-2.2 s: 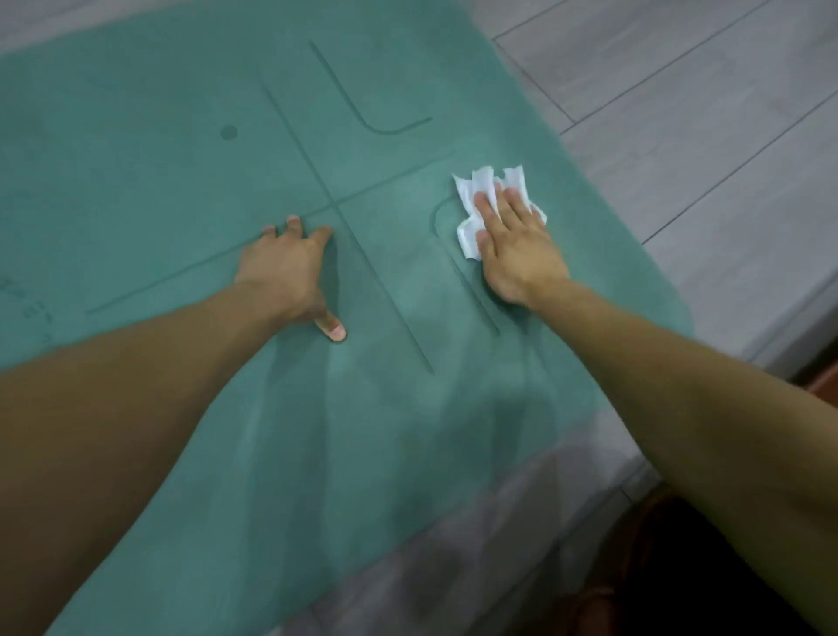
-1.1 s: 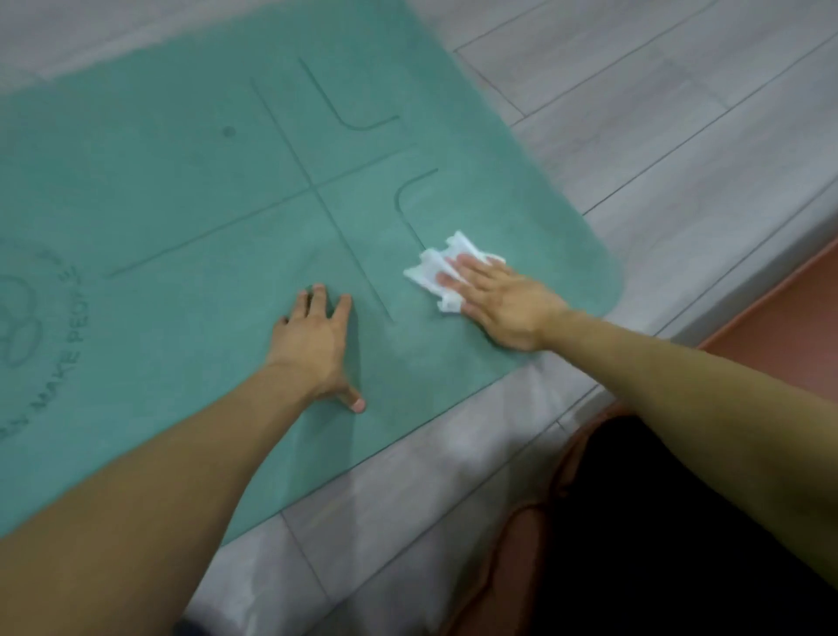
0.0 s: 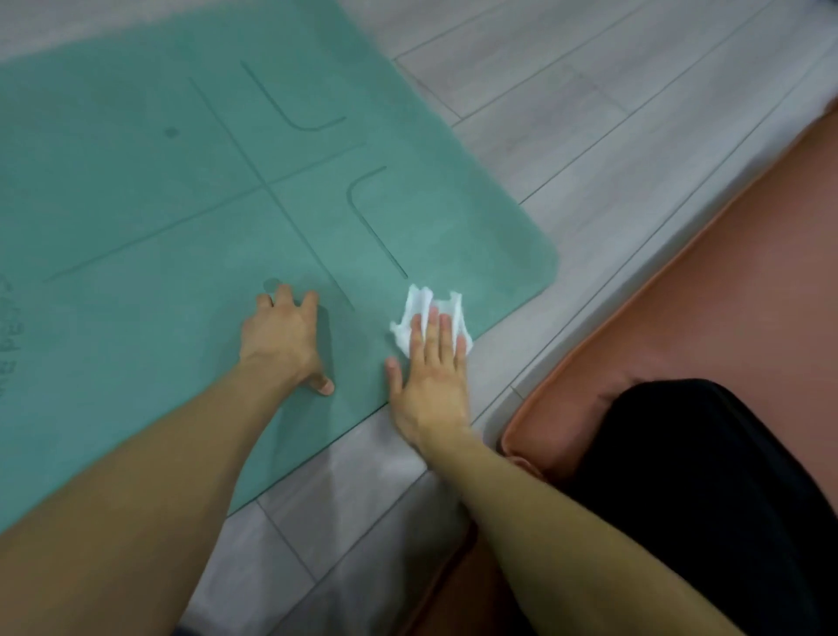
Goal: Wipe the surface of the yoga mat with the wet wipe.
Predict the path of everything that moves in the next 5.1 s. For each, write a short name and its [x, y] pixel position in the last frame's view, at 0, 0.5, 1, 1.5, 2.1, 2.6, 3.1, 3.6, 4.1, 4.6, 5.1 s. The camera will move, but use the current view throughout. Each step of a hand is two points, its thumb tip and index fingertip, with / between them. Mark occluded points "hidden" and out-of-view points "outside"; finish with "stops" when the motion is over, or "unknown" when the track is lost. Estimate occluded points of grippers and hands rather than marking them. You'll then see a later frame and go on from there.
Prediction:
white wet wipe: [431, 319] [384, 357] [374, 385] [436, 335] [533, 256] [511, 269] [458, 290] [499, 269] [490, 223] [458, 177] [445, 150]
left hand: [338, 402]/[310, 314] [339, 400]/[310, 315] [339, 398]/[312, 320] [335, 399]/[310, 320] [399, 322]/[400, 239] [398, 321]/[436, 210] [401, 321]/[433, 218] [411, 309]/[396, 216] [376, 224]/[348, 147] [376, 214]/[352, 135] [376, 214]/[353, 132]
right hand: [395, 352]/[428, 312] [331, 408]/[381, 354] [353, 424]/[381, 369] [423, 358]/[443, 321] [509, 267]/[534, 250] [480, 285]/[506, 262] [434, 317]/[443, 282] [478, 289]/[487, 259] [472, 243]/[483, 218] [438, 193]/[447, 167] [427, 169]/[437, 146]

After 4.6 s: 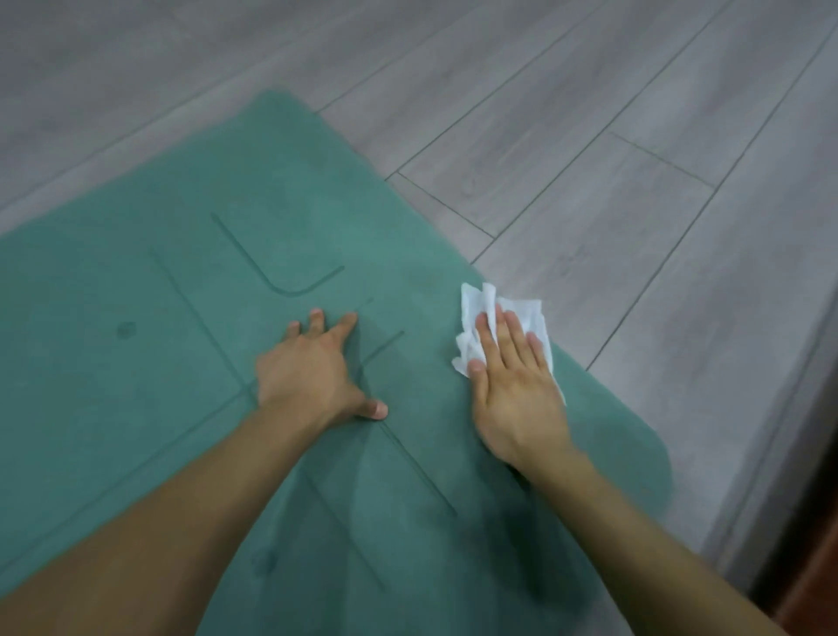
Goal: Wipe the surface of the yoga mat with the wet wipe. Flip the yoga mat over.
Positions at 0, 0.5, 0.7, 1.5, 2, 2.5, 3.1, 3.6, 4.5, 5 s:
green yoga mat: [209, 380] [209, 380] [209, 380] [209, 380] [209, 380] [209, 380] [209, 380] [209, 380] [209, 380] [265, 364]
white wet wipe: [504, 330] [480, 292] [501, 327] [533, 372] [484, 419] [337, 279] [428, 471] [479, 544] [685, 445] [699, 456]
left hand: [399, 410]/[354, 296] [398, 410]/[355, 294] [398, 408]/[356, 293] [402, 414]/[356, 301] [397, 417]/[338, 305] [354, 462]/[273, 352] [339, 506]/[318, 452] outside/[278, 515] [471, 486]/[457, 445] [666, 401]/[612, 395]
right hand: [480, 358]/[486, 315] [459, 323]/[468, 284] [472, 348]/[487, 306] [500, 393]/[515, 346] [464, 469]/[454, 413] [311, 311]/[311, 270] [407, 526]/[401, 461] [454, 593]/[462, 518] [703, 477]/[676, 423] [726, 507]/[700, 448]

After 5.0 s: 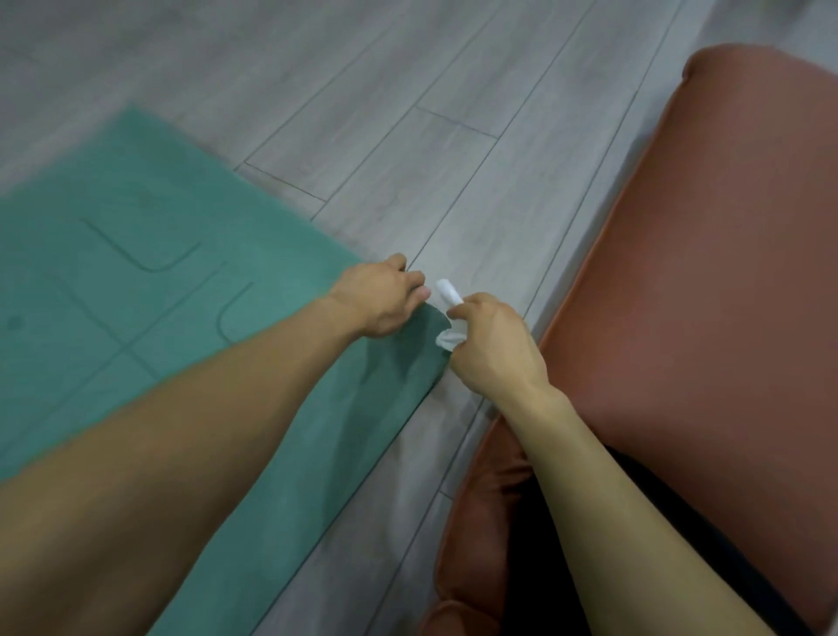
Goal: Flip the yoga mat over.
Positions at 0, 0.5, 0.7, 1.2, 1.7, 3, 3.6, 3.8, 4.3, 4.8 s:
green yoga mat: [157, 341] [3, 403] outside outside outside outside outside outside outside outside
white wet wipe: [450, 317] [309, 379] [127, 542] outside outside [223, 504] [187, 597] [165, 626] outside outside
left hand: [427, 286]/[407, 295] [200, 338]/[181, 303] outside outside outside [72, 616]/[94, 508] outside outside outside outside
right hand: [466, 345]/[455, 314] [342, 431]/[320, 376] [186, 592]/[141, 537] outside outside [211, 464]/[191, 407] outside/[182, 548] outside/[132, 566] outside outside

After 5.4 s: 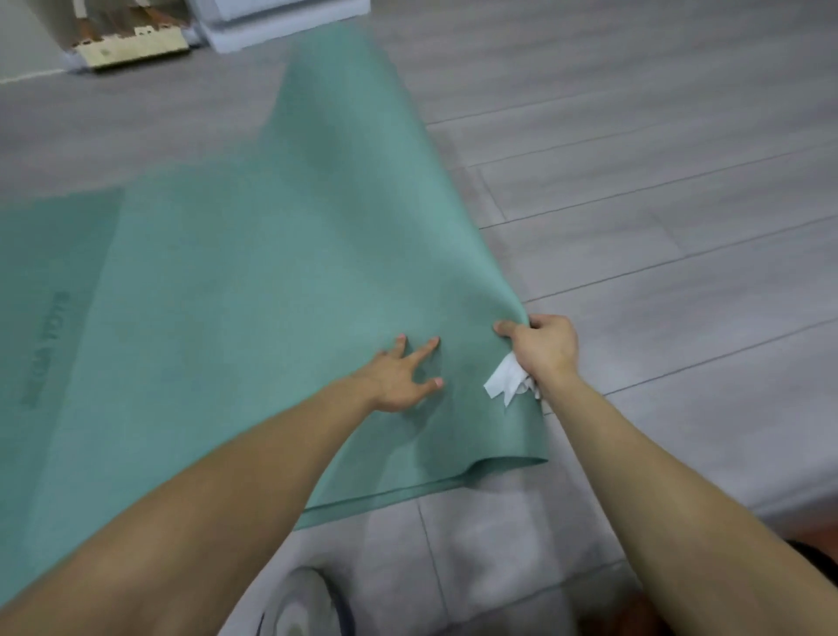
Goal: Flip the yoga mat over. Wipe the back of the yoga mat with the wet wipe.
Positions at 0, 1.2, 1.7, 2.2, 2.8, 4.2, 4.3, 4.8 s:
green yoga mat: [262, 308] [346, 292] [358, 281] [311, 293] [306, 290] [385, 292] [383, 287] [384, 278]
white wet wipe: [511, 379] [321, 414] [403, 418] [283, 409] [255, 403] [342, 409] [340, 408] [346, 375]
left hand: [443, 380]/[435, 336] [175, 425]/[113, 435] [237, 415]/[221, 418] [34, 455]/outside [58, 497]/[54, 482] [190, 484]/[168, 502] [179, 478]/[160, 496] [235, 482]/[210, 500]
right hand: [496, 330]/[504, 338] [235, 458]/[247, 423] [321, 457]/[340, 433] [243, 450]/[234, 438] [207, 432]/[194, 426] [347, 435]/[352, 432] [350, 440]/[350, 413] [380, 391]/[360, 365]

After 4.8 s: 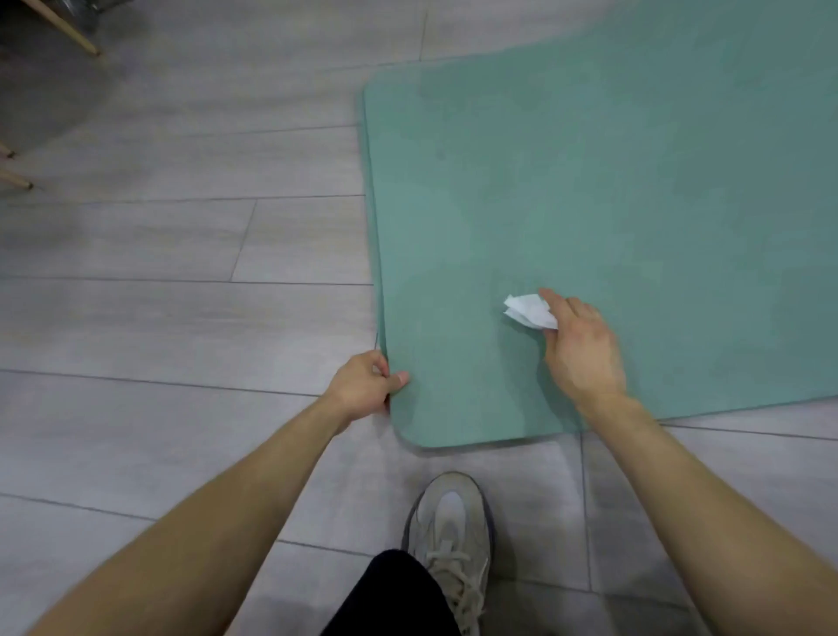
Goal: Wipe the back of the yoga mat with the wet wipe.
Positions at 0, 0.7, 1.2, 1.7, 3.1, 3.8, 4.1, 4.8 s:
green yoga mat: [628, 216] [608, 226] [573, 235] stops
white wet wipe: [532, 311] [426, 382] [397, 400] [384, 420] [473, 286] [502, 274] [517, 258] [446, 349]
left hand: [410, 374]/[384, 381] [395, 387]/[384, 383] [390, 374]/[406, 316] [394, 378]/[406, 316] [379, 336]/[404, 318] [387, 329]/[405, 317] [394, 340]/[403, 318] [402, 329]/[402, 319]
right hand: [564, 339]/[551, 305] [444, 413]/[431, 398] [414, 428]/[407, 420] [408, 436]/[396, 435] [471, 325]/[467, 291] [496, 317]/[499, 280] [512, 281]/[515, 251] [456, 376]/[437, 344]

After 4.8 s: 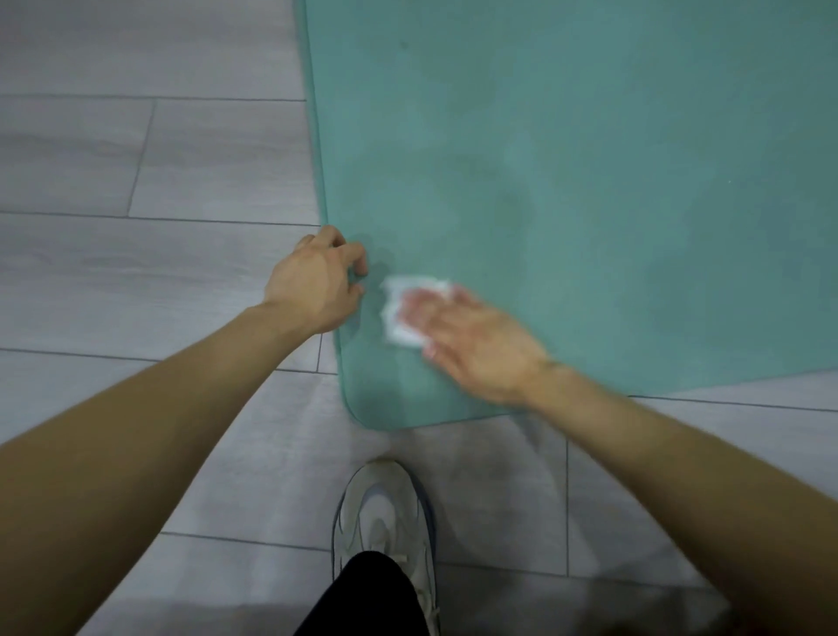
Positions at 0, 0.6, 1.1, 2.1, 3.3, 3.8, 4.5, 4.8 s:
green yoga mat: [583, 170] [614, 153] [641, 187] [608, 181] stops
white wet wipe: [414, 309] [510, 241] [576, 239] [450, 342] [467, 211] [496, 210] [452, 258] [501, 202]
left hand: [359, 283]/[360, 270] [398, 288]/[381, 303] [440, 312]/[415, 311] [446, 282]/[442, 207] [425, 233]/[423, 132] stops
right hand: [426, 343]/[403, 303] [520, 273]/[507, 233] [569, 296]/[559, 246] [522, 380]/[450, 360] [467, 234]/[466, 212] [510, 238]/[522, 210] [445, 278]/[441, 231] [498, 215]/[511, 171]

